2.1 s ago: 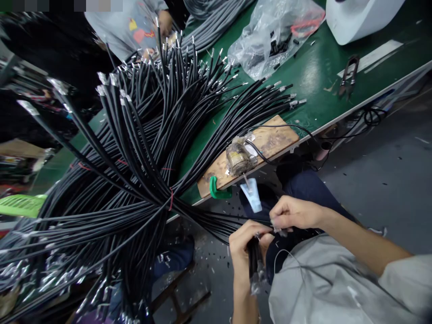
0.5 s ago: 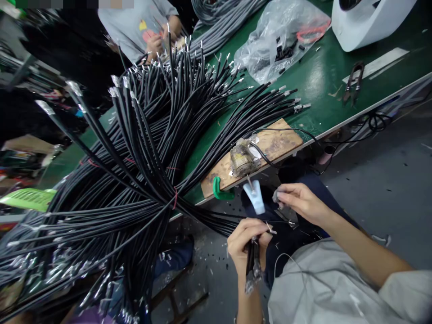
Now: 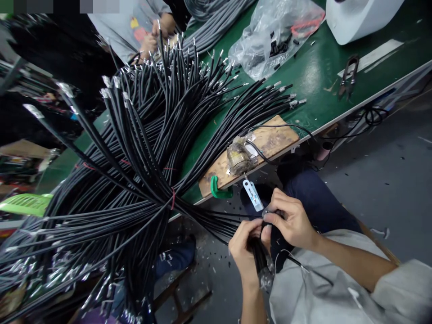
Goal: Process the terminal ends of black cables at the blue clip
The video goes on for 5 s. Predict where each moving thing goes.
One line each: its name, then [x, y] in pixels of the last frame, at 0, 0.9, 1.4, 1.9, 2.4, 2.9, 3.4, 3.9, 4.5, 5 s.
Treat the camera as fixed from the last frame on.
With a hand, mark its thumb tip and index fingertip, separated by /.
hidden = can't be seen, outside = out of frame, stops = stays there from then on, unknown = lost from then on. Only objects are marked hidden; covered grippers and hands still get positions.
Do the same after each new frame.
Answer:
bunch of black cables: [254, 243] [251, 245] [248, 247] [245, 245] [245, 234] [258, 246] [253, 248] [259, 243] [253, 247] [246, 245]
left hand: [267, 227]/[265, 224] [262, 224]/[266, 230] [265, 228]/[269, 240] [266, 229]/[260, 236] [263, 219]/[262, 224] [278, 234]/[282, 229] [266, 230]/[266, 235] [273, 227]/[273, 228] [262, 227]/[269, 244] [264, 229]/[268, 241]
right hand: [262, 214]/[271, 223] [262, 218]/[271, 209] [265, 223]/[273, 232] [248, 188]/[258, 198] [262, 175]/[256, 198] [276, 238]/[273, 242] [269, 223]/[269, 227] [267, 218]/[275, 223] [271, 217]/[263, 218] [264, 227]/[266, 229]

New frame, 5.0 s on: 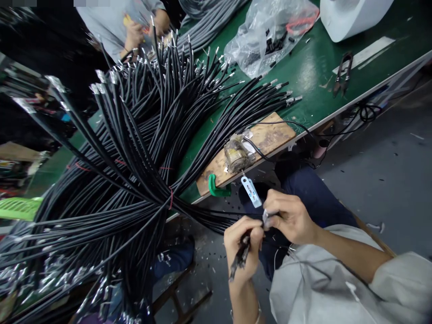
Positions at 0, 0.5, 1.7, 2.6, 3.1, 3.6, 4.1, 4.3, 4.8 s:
bunch of black cables: [245, 241] [244, 240] [244, 245] [246, 244] [251, 243] [244, 241] [247, 238] [249, 235] [243, 226]
left hand: [262, 224]/[266, 237] [262, 224]/[259, 228] [260, 232]/[258, 234] [258, 225]/[265, 242] [265, 225]/[262, 241] [259, 224]/[264, 232] [272, 230]/[268, 234] [271, 224]/[265, 231] [260, 213]/[256, 222]
right hand: [263, 223]/[265, 225] [245, 176]/[258, 191] [260, 231]/[261, 225] [262, 214]/[259, 218] [263, 215]/[264, 222] [267, 211]/[267, 218] [267, 217]/[278, 230] [257, 197]/[269, 208] [252, 175]/[243, 194]

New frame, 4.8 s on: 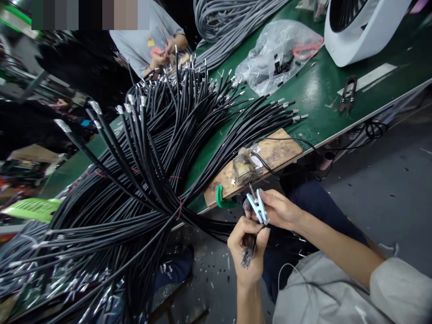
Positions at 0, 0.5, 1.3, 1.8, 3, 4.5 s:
bunch of black cables: [249, 241] [244, 255] [261, 259] [252, 256] [248, 252] [257, 260]
left hand: [267, 228]/[263, 238] [263, 250]/[265, 248] [269, 239]/[273, 249] [264, 235]/[269, 258] [269, 240]/[263, 245] [271, 242]/[275, 246]
right hand: [260, 190]/[250, 209] [280, 204]/[277, 210] [275, 234]/[273, 243] [273, 233]/[267, 234] [254, 193]/[255, 208] [272, 233]/[277, 236]

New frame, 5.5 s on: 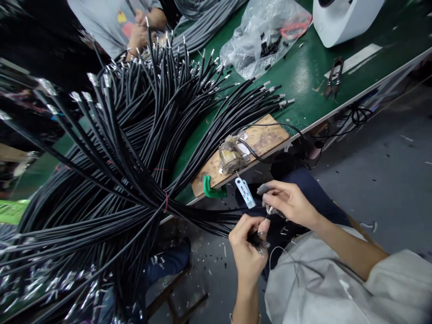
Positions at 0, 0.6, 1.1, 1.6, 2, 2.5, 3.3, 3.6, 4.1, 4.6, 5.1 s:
bunch of black cables: [254, 237] [236, 239] [239, 242] [239, 237] [240, 228] [224, 234] [247, 242] [246, 243] [245, 237] [245, 233] [250, 232]
left hand: [266, 220]/[269, 230] [245, 218]/[251, 231] [253, 223]/[258, 240] [254, 222]/[252, 228] [253, 214]/[254, 221] [238, 229]/[249, 227] [263, 230]/[262, 235] [259, 226]/[259, 231] [259, 220]/[255, 222] [260, 219]/[260, 221] [258, 214]/[260, 217]
right hand: [261, 204]/[258, 198] [257, 222]/[260, 224] [258, 228]/[266, 238] [240, 176]/[244, 193] [248, 174]/[242, 195] [263, 201]/[266, 207] [253, 212]/[262, 221] [252, 227]/[258, 217] [256, 211]/[255, 218] [268, 197]/[270, 204] [259, 203]/[260, 214]

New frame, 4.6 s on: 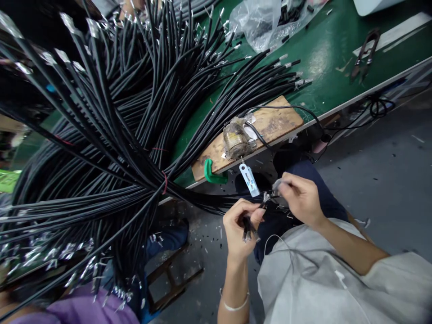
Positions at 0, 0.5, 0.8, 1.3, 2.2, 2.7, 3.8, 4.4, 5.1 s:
left hand: [262, 208]/[262, 210] [260, 204]/[261, 206] [251, 202]/[259, 210] [260, 204]/[261, 209] [253, 205]/[257, 212] [258, 211]/[262, 225] [254, 206]/[254, 213] [253, 214]/[256, 216] [254, 209]/[259, 219]
right hand: [273, 187]/[273, 194] [262, 193]/[262, 204] [258, 192]/[259, 200] [265, 193]/[268, 200] [256, 199]/[261, 190] [261, 212]/[265, 222] [262, 160]/[253, 182] [257, 213]/[257, 212] [263, 201]/[260, 214]

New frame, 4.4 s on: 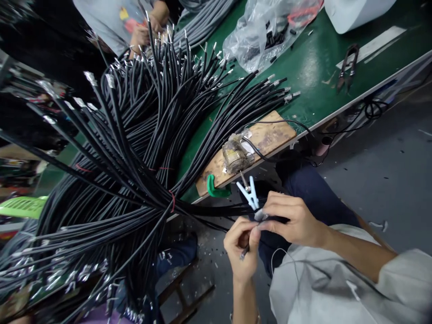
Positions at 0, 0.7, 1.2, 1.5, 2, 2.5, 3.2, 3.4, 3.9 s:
bunch of black cables: [246, 239] [249, 236] [243, 238] [247, 235] [260, 235] [248, 234] [254, 237] [253, 236] [253, 232]
left hand: [257, 226]/[260, 228] [257, 221]/[263, 231] [257, 223]/[265, 235] [261, 220]/[261, 223] [264, 217]/[266, 218] [256, 214]/[262, 234] [259, 218]/[261, 221] [259, 218]/[261, 223] [264, 218]/[263, 223]
right hand: [259, 226]/[260, 224] [265, 213]/[263, 226] [262, 216]/[256, 202] [266, 214]/[269, 198] [272, 206]/[269, 199] [265, 206]/[262, 192] [268, 222]/[265, 223] [271, 211]/[273, 199] [263, 210]/[260, 211]

